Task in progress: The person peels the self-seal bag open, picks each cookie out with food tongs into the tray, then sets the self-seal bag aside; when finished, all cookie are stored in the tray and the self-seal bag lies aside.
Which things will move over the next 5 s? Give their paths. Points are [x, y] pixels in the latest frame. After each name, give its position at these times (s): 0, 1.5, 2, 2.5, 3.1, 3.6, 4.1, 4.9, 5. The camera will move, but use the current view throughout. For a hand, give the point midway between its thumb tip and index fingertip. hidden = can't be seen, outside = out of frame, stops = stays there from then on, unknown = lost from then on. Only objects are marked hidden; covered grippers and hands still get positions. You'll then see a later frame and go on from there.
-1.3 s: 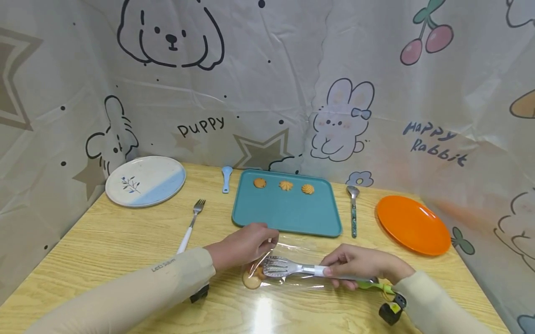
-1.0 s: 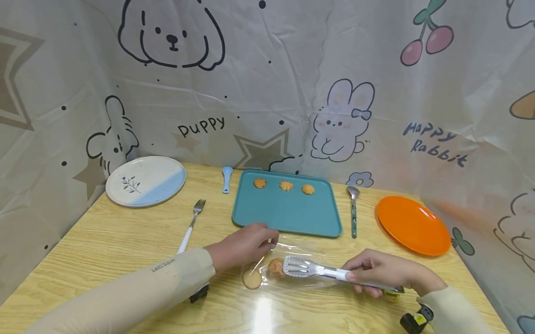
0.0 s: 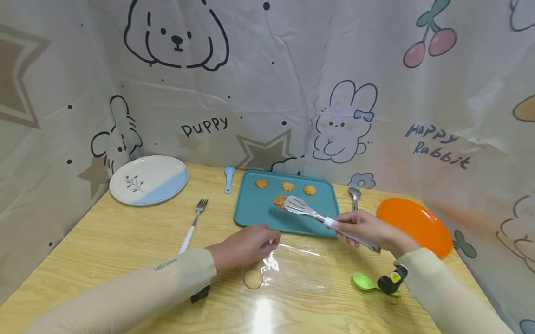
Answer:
metal food tongs: [329, 223] [394, 268] [363, 272] [326, 262] [316, 261] [315, 263] [315, 262] [312, 264] [312, 266]
pretzel-shaped cookie: [281, 201] [261, 207] stops
right hand: [331, 228] [395, 271] [364, 274] [329, 266] [320, 266] [317, 266] stops

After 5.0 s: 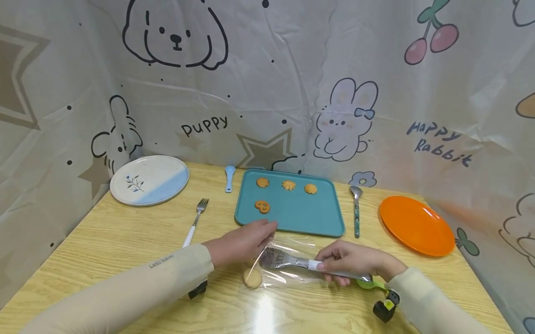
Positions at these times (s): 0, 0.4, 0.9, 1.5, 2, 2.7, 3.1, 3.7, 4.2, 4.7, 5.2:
metal food tongs: [313, 265] [314, 263] [310, 262] [310, 265] [306, 265] [343, 277] [393, 271] [336, 228] [343, 228] [383, 252] [370, 275]
pale flower-shaped cookie: hidden hidden hidden [265, 254] [262, 256] [282, 262] [330, 240] [292, 208] stops
right hand: [317, 268] [316, 266] [312, 264] [315, 269] [310, 269] [348, 281] [392, 275] [336, 234] [342, 233] [383, 256] [372, 277]

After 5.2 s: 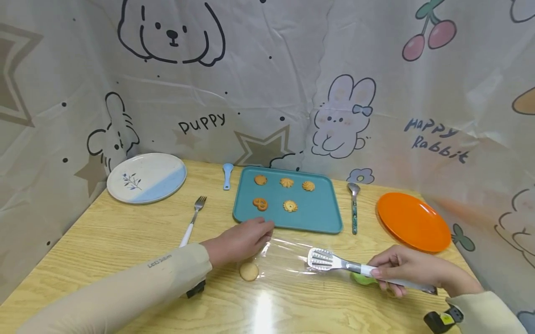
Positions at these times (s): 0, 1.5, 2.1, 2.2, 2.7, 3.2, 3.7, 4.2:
metal food tongs: [368, 271] [305, 267] [305, 268] [305, 268] [304, 268] [310, 269] [362, 275] [370, 244]
plain round cookie: [248, 271] [248, 271] [248, 271] [248, 271] [248, 271] [249, 265] [297, 259] [319, 215]
right hand: [369, 273] [313, 271] [313, 272] [313, 272] [314, 273] [317, 273] [364, 279] [370, 250]

